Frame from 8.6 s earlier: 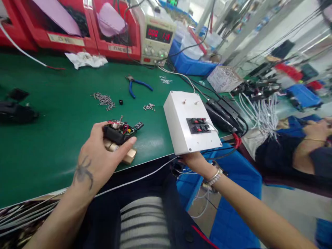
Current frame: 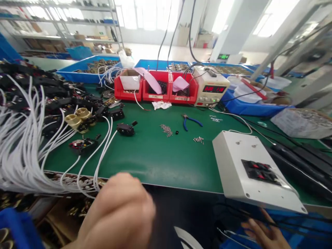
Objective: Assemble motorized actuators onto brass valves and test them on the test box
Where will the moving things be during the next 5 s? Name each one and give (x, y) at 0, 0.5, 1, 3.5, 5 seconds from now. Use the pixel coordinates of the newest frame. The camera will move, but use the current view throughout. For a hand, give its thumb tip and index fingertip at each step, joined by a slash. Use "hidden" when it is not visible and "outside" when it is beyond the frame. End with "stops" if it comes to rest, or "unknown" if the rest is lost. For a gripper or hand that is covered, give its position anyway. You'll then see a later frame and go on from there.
white test lead with connector: (294, 190) (294, 190) (294, 190) (306, 236) outside
right hand: (242, 211)/(248, 202) (229, 215)/(225, 222) (244, 201)/(246, 199) (238, 207)/(222, 203) (224, 214)/(225, 202)

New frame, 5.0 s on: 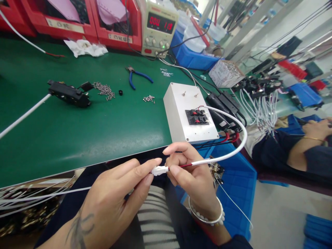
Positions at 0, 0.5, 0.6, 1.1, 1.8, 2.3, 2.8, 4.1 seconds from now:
black actuator with white cable: (70, 94) (70, 94) (70, 94) (70, 94) (80, 102) (127, 149) (122, 153) (124, 149)
white test lead with connector: (243, 142) (242, 145) (241, 146) (215, 143) stops
left hand: (149, 173)/(159, 166) (155, 175)/(152, 192) (155, 176)/(154, 191) (158, 182)/(164, 183) (93, 107)/(76, 93) (139, 166)/(107, 151) (142, 172)/(98, 126) (136, 160)/(100, 113)
right hand: (166, 164)/(166, 153) (158, 176)/(155, 161) (156, 176)/(151, 161) (217, 109)/(202, 114) (204, 69)/(200, 73) (142, 156)/(126, 141) (142, 155)/(128, 142) (140, 146)/(129, 139)

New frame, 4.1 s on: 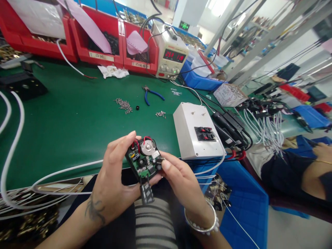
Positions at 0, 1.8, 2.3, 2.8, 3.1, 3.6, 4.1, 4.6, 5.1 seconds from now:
black actuator with white cable: (145, 159) (141, 157) (140, 164) (149, 149) (141, 157) (123, 134) (144, 156) (144, 156) (138, 159)
left hand: (153, 170)/(135, 130) (150, 165)/(143, 120) (148, 182)/(151, 138) (150, 180)/(140, 121) (147, 171)/(141, 126) (111, 120)/(140, 127) (154, 174)/(110, 111) (152, 186)/(114, 120) (146, 181)/(125, 121)
right hand: (159, 158)/(147, 151) (154, 150)/(146, 139) (150, 178)/(147, 150) (160, 154)/(144, 149) (194, 112)/(195, 107) (194, 106)/(194, 104) (171, 156)/(146, 159) (163, 160)/(145, 155) (153, 174)/(146, 146)

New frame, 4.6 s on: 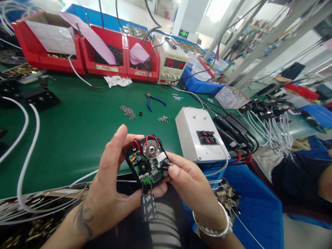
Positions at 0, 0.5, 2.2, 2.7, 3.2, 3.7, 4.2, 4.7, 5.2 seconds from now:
black actuator with white cable: (148, 161) (142, 164) (151, 162) (149, 164) (149, 164) (144, 160) (134, 149) (138, 151) (140, 151)
left hand: (156, 190)/(120, 128) (150, 185)/(130, 129) unknown
right hand: (165, 165)/(149, 160) (157, 179)/(149, 151) (171, 166)/(153, 156) (170, 167)/(153, 162) (167, 169)/(149, 153) (156, 166)/(147, 153) (215, 105)/(212, 100) (199, 112)/(194, 116) (200, 108)/(194, 116)

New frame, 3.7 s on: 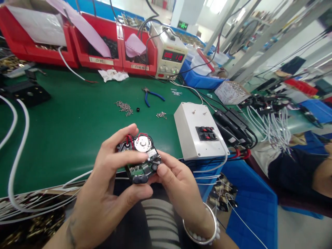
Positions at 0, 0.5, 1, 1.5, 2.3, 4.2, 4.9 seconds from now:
black actuator with white cable: (140, 158) (129, 146) (133, 148) (136, 147) (139, 154) (127, 132) (127, 132)
brass valve: hidden hidden hidden hidden hidden outside (146, 191)
left hand: (150, 183)/(146, 158) (113, 135)/(136, 135) (114, 131)/(144, 138) (117, 131)/(147, 137) (141, 160)/(136, 140) outside (145, 184)/(145, 164)
right hand: (153, 163)/(144, 150) (215, 99)/(211, 94) (198, 107)/(193, 111) (200, 103)/(193, 111) (201, 95)/(193, 107) unknown

